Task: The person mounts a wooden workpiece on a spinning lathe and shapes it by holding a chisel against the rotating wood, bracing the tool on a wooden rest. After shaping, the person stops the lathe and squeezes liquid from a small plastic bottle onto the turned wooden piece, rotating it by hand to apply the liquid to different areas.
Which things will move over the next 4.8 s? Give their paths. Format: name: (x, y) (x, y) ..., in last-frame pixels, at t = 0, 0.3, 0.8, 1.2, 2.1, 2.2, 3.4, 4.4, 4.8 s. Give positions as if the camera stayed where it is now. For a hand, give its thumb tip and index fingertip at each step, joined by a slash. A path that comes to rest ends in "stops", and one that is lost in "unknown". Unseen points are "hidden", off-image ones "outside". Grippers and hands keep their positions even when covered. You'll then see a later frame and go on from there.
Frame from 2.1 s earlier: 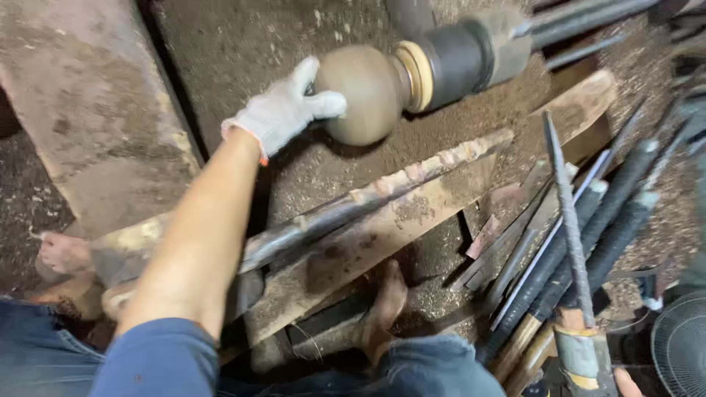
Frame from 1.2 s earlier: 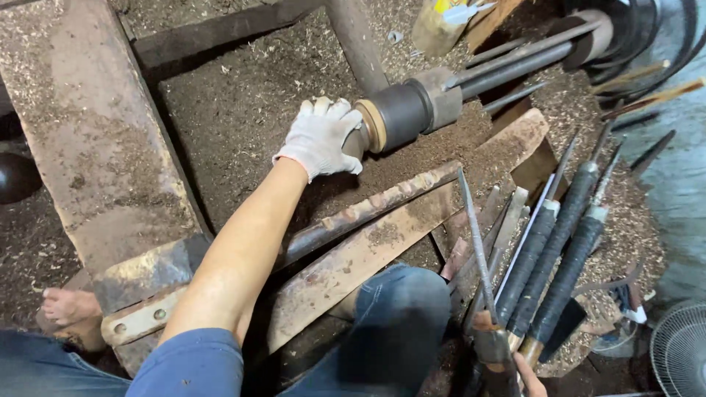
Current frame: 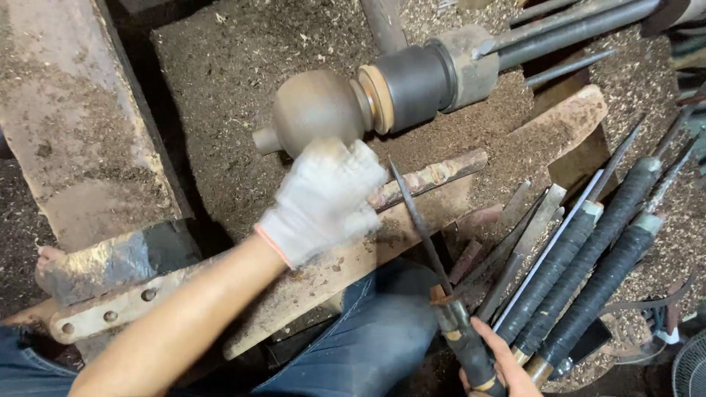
long turning chisel with black taped handle: (446, 291) (443, 284) (442, 295) (431, 292) (431, 265) (432, 264) (426, 267) (413, 330) (434, 329)
long notched tool rest bar with holes: (276, 237) (278, 241) (277, 244) (278, 238) (276, 251) (276, 251) (276, 251) (276, 251) (299, 261)
left hand: (373, 224)/(381, 177) (395, 201)/(419, 179) (379, 220)/(377, 165) (392, 225)/(403, 192) (383, 212)/(376, 201) (383, 212)/(377, 198) (384, 224)/(383, 206) (269, 158)/(267, 136) (293, 281)/(298, 232)
right hand: (469, 391)/(475, 322) (480, 387)/(474, 311) (478, 391)/(469, 323) (478, 382)/(466, 322) (484, 357)/(465, 294) (483, 351)/(461, 286) (462, 370)/(454, 297) outside/(446, 368) outside/(447, 386)

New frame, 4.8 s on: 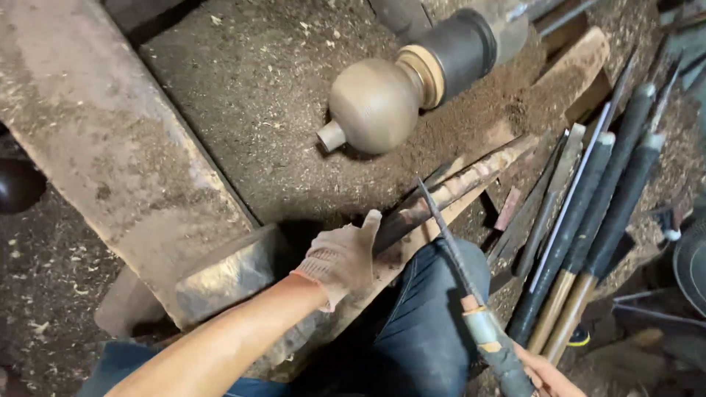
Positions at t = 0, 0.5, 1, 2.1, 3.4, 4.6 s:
long turning chisel with black taped handle: (472, 298) (438, 306) (430, 266) (413, 262) (418, 256) (422, 256)
long notched tool rest bar with holes: (370, 243) (282, 226) (281, 239) (305, 230) stops
left hand: (378, 259)/(370, 215) (279, 236)/(299, 202) (382, 188)/(380, 176) (381, 185)/(375, 179) (372, 195)/(373, 181) (377, 190)/(374, 182)
right hand: (510, 366)/(492, 348) (495, 366)/(475, 352) (476, 356)/(464, 289) (453, 362)/(443, 288) (468, 347)/(448, 281) (470, 347)/(452, 280)

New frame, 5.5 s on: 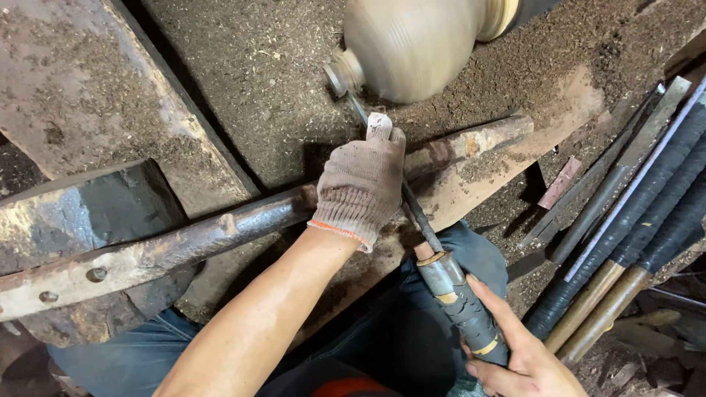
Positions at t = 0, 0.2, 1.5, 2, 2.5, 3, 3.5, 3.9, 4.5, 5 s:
long turning chisel with black taped handle: (435, 246) (434, 244) (490, 219) (487, 220) (483, 223) (479, 223) (488, 218) (485, 222) (490, 219) (494, 217)
left hand: (386, 165)/(393, 142) (387, 161)/(396, 142) (401, 127)/(391, 133) (402, 132)/(393, 137) (401, 141)/(394, 136) stops
right hand: (472, 376)/(472, 290) (474, 374)/(470, 286) (563, 320)/(540, 253) (562, 327)/(537, 254) (549, 335)/(527, 254) (539, 336)/(520, 256) (557, 323)/(534, 253) (547, 331)/(526, 255) (564, 319)/(535, 254) (569, 320)/(545, 255)

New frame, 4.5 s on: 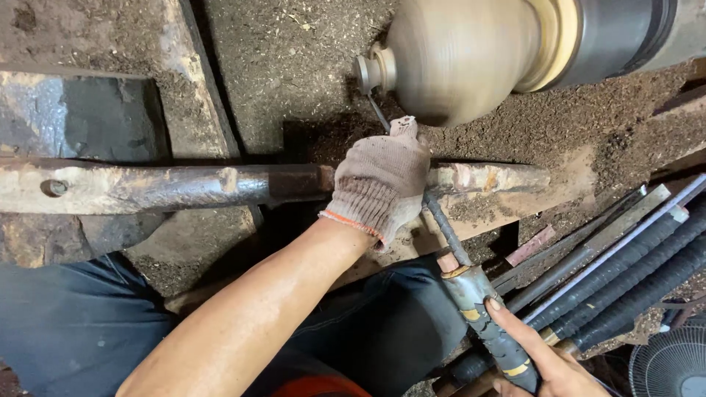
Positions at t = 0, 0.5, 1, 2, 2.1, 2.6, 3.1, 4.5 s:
right hand: (499, 375)/(493, 306) (503, 377)/(501, 309) (501, 373)/(499, 308) (480, 376)/(484, 304) (480, 377)/(483, 303) (470, 381)/(477, 305) (486, 375)/(488, 302) (484, 371)/(483, 300)

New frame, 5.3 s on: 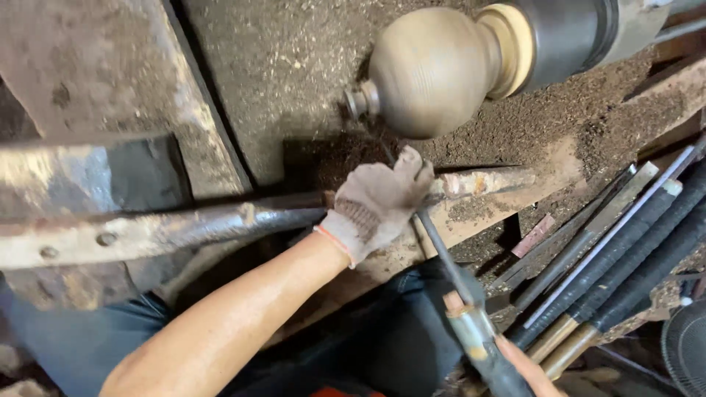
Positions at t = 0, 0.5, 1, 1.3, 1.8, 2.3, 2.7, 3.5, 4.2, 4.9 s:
long turning chisel with black taped handle: (463, 296) (415, 297) (368, 298) (339, 299) (341, 290) (343, 289) (348, 289) (347, 291) stops
long notched tool rest bar with holes: (270, 214) (242, 205) (226, 219) (232, 211) (245, 227) stops
left hand: (420, 172)/(408, 164) (362, 219)/(410, 200) (366, 220)/(390, 202) (336, 217)/(345, 207) (339, 215)/(344, 207) (338, 219)/(347, 204) (338, 219)/(347, 203) (340, 218)/(348, 203) (344, 220)/(353, 198) (345, 224)/(354, 208)

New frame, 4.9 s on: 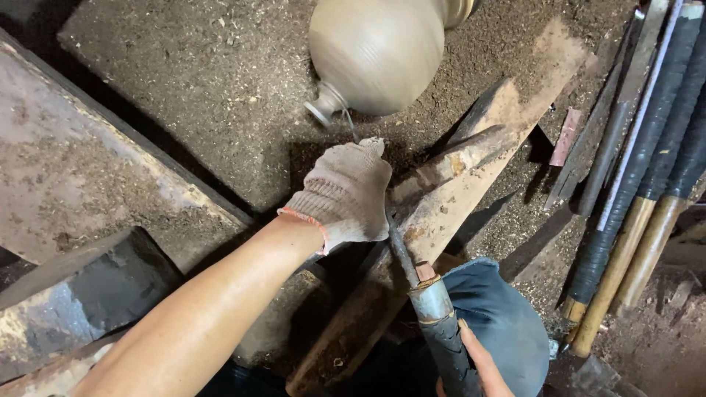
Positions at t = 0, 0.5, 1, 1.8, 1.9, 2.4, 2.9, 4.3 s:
right hand: (464, 364)/(458, 329) (479, 342)/(459, 334) (476, 330)/(452, 340) (468, 339)/(447, 338) (470, 342)/(449, 340) (476, 332)/(456, 325) (478, 330)/(458, 323) (481, 345)/(456, 338)

